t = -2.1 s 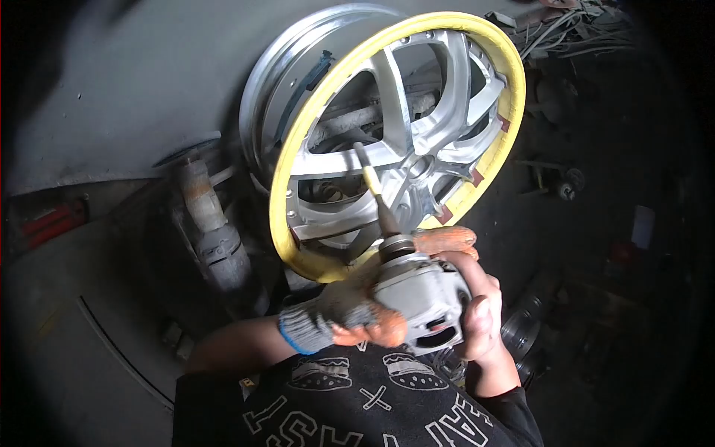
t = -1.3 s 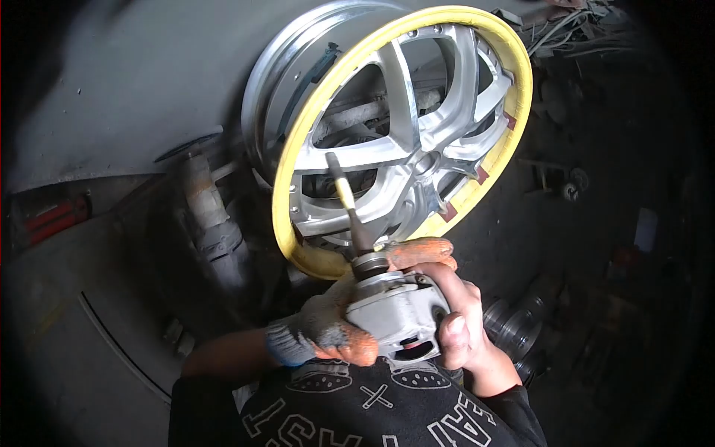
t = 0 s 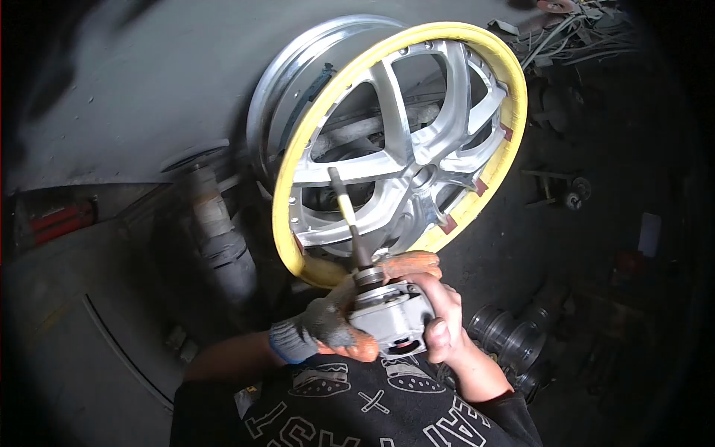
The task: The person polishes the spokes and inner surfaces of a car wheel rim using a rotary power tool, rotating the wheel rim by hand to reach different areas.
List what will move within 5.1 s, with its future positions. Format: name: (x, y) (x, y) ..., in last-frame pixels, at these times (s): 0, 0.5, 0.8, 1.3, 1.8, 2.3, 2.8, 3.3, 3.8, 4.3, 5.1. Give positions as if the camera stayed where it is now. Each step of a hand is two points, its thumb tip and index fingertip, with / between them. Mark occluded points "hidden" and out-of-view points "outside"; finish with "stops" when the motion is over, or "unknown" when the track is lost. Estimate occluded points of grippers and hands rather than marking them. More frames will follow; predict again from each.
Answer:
rotary grinder with polishing tip: (384, 307) (400, 304) (447, 278) (389, 302) (338, 306) (444, 282) (396, 297) (345, 303) (451, 272) (406, 290) (353, 300)
left hand: (369, 370)/(416, 264) (379, 361)/(438, 254) (441, 312)/(476, 236) (368, 358)/(431, 253) (310, 355)/(383, 252) (432, 320)/(476, 238) (382, 353)/(429, 249) (322, 366)/(388, 252) (446, 302)/(477, 234) (392, 337)/(435, 245) (348, 336)/(385, 257)
right hand: (430, 324)/(403, 279) (454, 319)/(422, 271) (492, 283)/(456, 252) (437, 309)/(412, 266) (381, 319)/(373, 271) (486, 289)/(453, 252) (440, 308)/(416, 265) (392, 313)/(378, 265) (502, 277)/(457, 247) (455, 295)/(423, 254) (399, 308)/(384, 263)

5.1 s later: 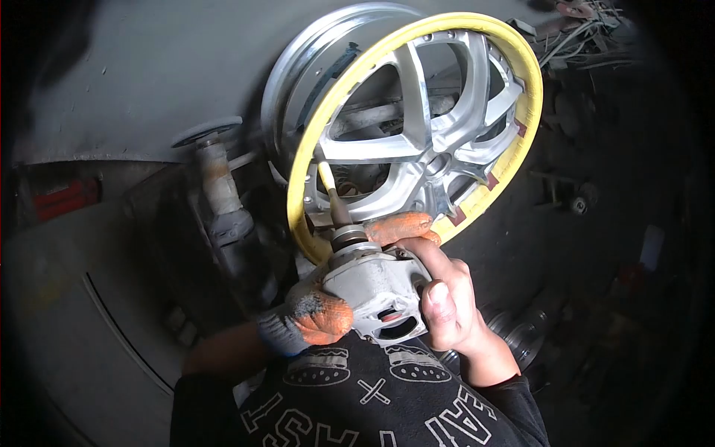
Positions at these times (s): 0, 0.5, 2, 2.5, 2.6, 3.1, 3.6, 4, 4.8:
rotary grinder with polishing tip: (369, 279) (399, 278) (361, 283) (369, 287) (362, 287) (407, 277) (465, 258) (439, 269) (455, 249)
left hand: (364, 316)/(400, 239) (381, 333)/(438, 232) (339, 337)/(413, 229) (346, 331)/(415, 230) (337, 331)/(411, 229) (400, 319)/(442, 231) (482, 281)/(487, 223) (425, 283)/(467, 228) (458, 216)/(486, 210)
right hand: (417, 289)/(401, 244) (442, 288)/(424, 246) (403, 293)/(394, 250) (409, 295)/(401, 256) (402, 297)/(395, 254) (443, 286)/(430, 250) (499, 267)/(472, 238) (499, 289)/(447, 242) (501, 251)/(459, 228)

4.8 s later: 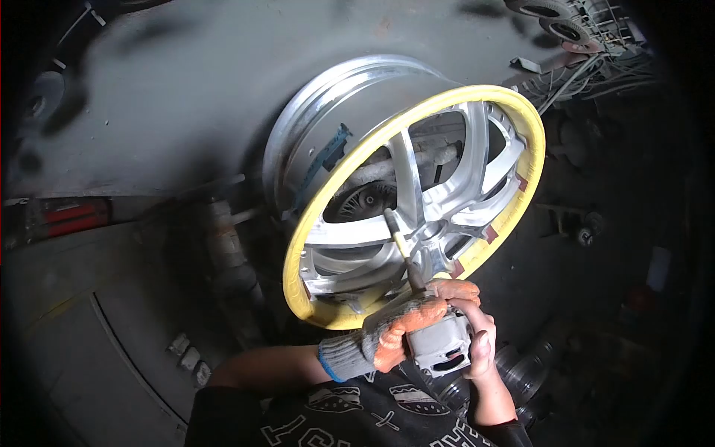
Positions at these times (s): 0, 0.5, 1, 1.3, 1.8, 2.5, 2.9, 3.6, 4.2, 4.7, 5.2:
rotary grinder with polishing tip: (436, 330) (385, 351) (442, 324) (419, 338) (426, 359) (466, 335) (426, 352) (439, 339) (438, 337) (431, 336) (404, 346)
left hand: (436, 309)/(471, 292) (376, 334)/(430, 306) (443, 301)/(478, 288) (424, 316)/(457, 292) (364, 400)/(437, 305) (432, 385)/(443, 354) (436, 390)/(448, 325) (467, 367)/(461, 327) (461, 350)/(459, 317) (443, 355)/(439, 315) (438, 360)/(427, 309)
right hand: (478, 336)/(446, 303) (435, 361)/(409, 316) (487, 326)/(452, 297) (464, 344)/(435, 308) (485, 372)/(430, 327) (438, 401)/(454, 336) (405, 380)/(434, 330) (415, 367)/(441, 319) (416, 372)/(440, 324) (430, 382)/(447, 332) (412, 387)/(424, 337)

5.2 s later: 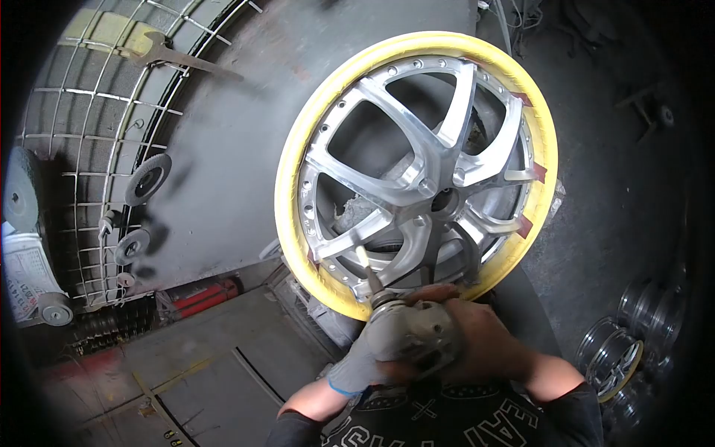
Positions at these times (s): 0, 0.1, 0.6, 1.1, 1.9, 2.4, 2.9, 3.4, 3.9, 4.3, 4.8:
rotary grinder with polishing tip: (407, 327) (422, 320) (395, 331) (428, 310) (413, 315) (415, 302) (369, 326) (409, 306) (394, 320) (413, 309) (387, 323)
left hand: (436, 339)/(442, 286) (448, 338)/(454, 278) (424, 329)/(434, 291) (442, 344)/(469, 276) (429, 315)/(450, 278) (424, 329)/(454, 262) (399, 329)/(413, 285) (414, 339)/(443, 269) (412, 342)/(436, 278) (410, 340)/(452, 273) (417, 340)/(430, 281)
right hand: (427, 370)/(435, 317) (437, 365)/(448, 308) (425, 368)/(432, 316) (440, 350)/(456, 294) (433, 349)/(446, 298) (430, 345)/(445, 287) (397, 361)/(405, 307) (429, 342)/(445, 290) (415, 357)/(427, 306) (434, 342)/(448, 293) (411, 364)/(418, 313)

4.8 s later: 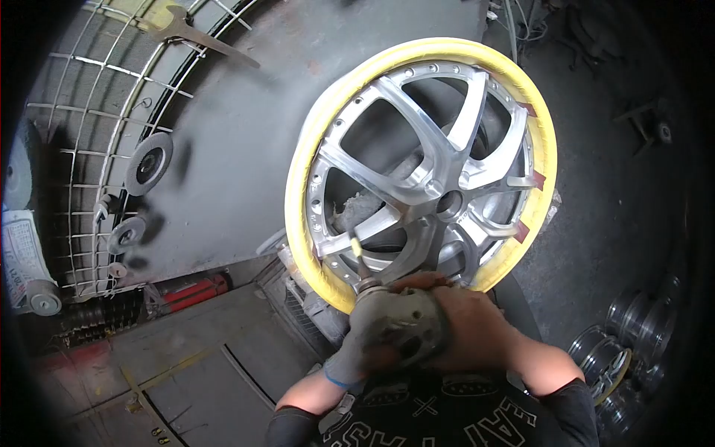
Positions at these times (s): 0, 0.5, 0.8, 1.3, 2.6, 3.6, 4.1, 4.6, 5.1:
rotary grinder with polishing tip: (395, 320) (407, 309) (367, 325) (427, 297) (379, 338) (406, 332) (391, 337) (432, 324) (361, 343)
left hand: (428, 336)/(440, 278) (427, 329)/(443, 265) (372, 350)/(410, 277) (425, 326)/(455, 270) (407, 359)/(425, 301) (421, 364)/(442, 307) (422, 345)/(435, 298) (443, 349)/(464, 306) (400, 351)/(404, 303)
right hand: (417, 361)/(424, 310) (430, 344)/(441, 292) (396, 356)/(407, 311) (443, 337)/(456, 289) (410, 365)/(417, 323) (430, 361)/(438, 319) (415, 368)/(416, 323) (445, 357)/(451, 306) (394, 369)/(397, 332)

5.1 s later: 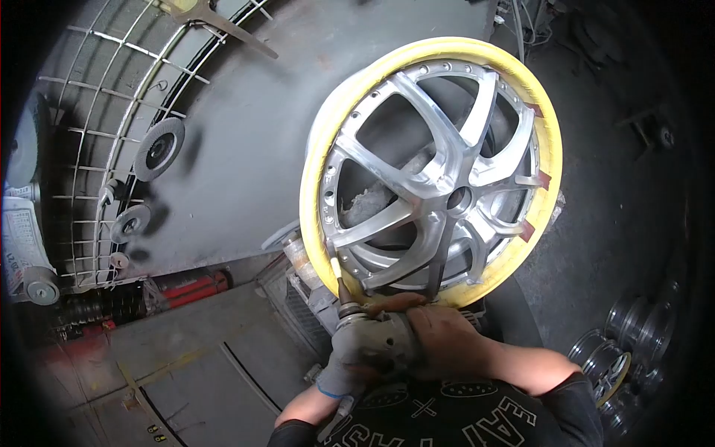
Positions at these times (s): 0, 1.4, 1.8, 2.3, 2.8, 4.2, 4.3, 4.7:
rotary grinder with polishing tip: (372, 336) (427, 322) (455, 314) (381, 338) (456, 300) (416, 317) (399, 322) (368, 330)
left hand: (412, 344)/(416, 296) (442, 335)/(452, 292) (463, 344)/(477, 298) (397, 358)/(406, 323) (470, 336)/(483, 278) (436, 341)/(452, 287) (427, 343)/(440, 288) (399, 344)/(408, 286)
right hand: (405, 363)/(409, 325) (444, 355)/(448, 307) (464, 338)/(470, 295) (403, 353)/(411, 321) (472, 336)/(478, 285) (444, 348)/(450, 302) (434, 351)/(439, 308) (399, 362)/(407, 317)

